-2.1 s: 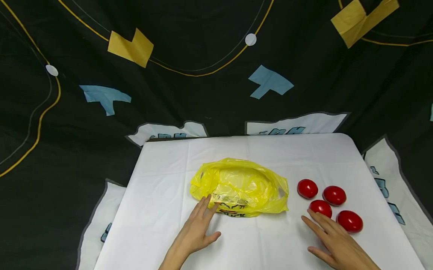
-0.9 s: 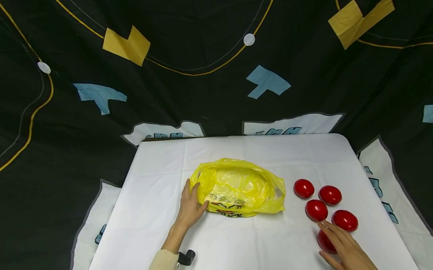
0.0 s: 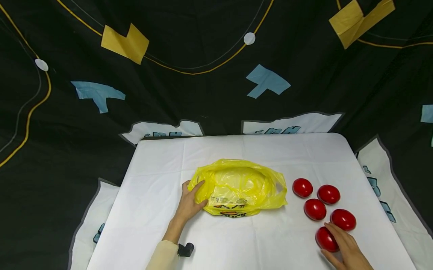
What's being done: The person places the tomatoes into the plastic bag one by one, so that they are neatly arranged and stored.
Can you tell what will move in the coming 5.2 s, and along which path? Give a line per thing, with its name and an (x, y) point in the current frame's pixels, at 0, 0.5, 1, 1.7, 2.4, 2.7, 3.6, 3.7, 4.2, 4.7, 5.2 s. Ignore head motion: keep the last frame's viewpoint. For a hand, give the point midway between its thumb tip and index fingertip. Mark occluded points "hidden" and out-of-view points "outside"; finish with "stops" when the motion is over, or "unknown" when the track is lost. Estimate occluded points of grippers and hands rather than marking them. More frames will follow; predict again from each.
red tomato: (327, 239) (327, 239) (327, 239) (327, 239) (328, 239) (326, 237) (310, 228) (306, 227) (284, 218) (263, 207) (256, 203)
right hand: (313, 239) (315, 239) (318, 237) (318, 237) (318, 237) (318, 236) (300, 227) (296, 225) (276, 217) (257, 206) (249, 202)

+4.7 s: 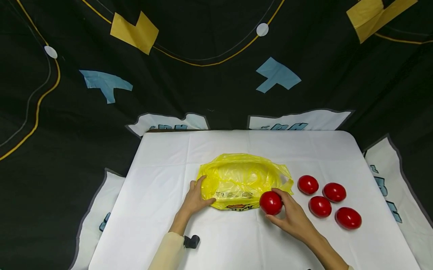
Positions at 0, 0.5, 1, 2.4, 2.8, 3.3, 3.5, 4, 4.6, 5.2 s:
red tomato: (271, 202) (263, 199) (252, 194) (233, 187) (228, 187) (225, 188) stops
right hand: (263, 202) (255, 198) (245, 193) (226, 186) (221, 185) stops

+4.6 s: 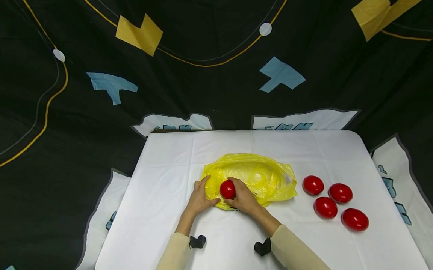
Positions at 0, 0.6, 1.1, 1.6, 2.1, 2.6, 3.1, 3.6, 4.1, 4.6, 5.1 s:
right hand: (221, 188) (224, 188) (228, 188) (233, 188) (242, 188) (262, 193) (277, 199) (297, 202) (318, 205) (324, 206) (324, 205)

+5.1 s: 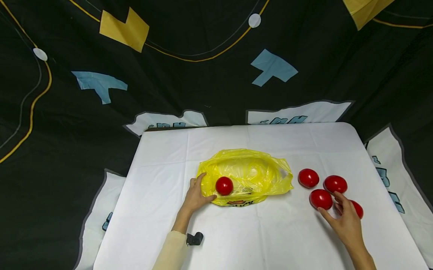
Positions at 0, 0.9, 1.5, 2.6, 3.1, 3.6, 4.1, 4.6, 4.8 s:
red tomato: (321, 200) (321, 200) (321, 200) (319, 201) (319, 203) (321, 198) (316, 196) (304, 192) (299, 192)
right hand: (319, 199) (315, 197) (315, 197) (314, 200) (314, 202) (314, 196) (310, 194) (298, 191) (292, 191)

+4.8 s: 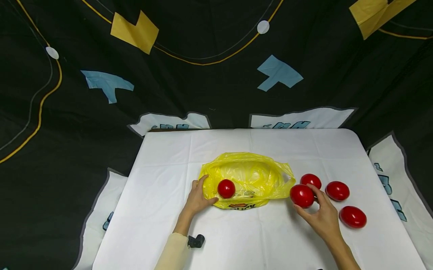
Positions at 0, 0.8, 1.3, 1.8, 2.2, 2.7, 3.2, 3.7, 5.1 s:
red tomato: (302, 196) (278, 190) (273, 188) (267, 187) (265, 186) (257, 186) (250, 188) (245, 189) (244, 192)
right hand: (295, 195) (272, 189) (266, 187) (260, 186) (258, 185) (250, 185) (243, 187) (238, 188) (237, 190)

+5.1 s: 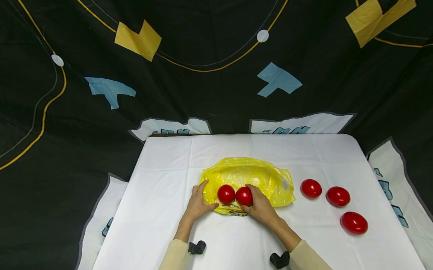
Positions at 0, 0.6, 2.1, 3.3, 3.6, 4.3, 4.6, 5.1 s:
right hand: (238, 195) (238, 194) (260, 193) (314, 202) (336, 207) (350, 213) (350, 216) (348, 216)

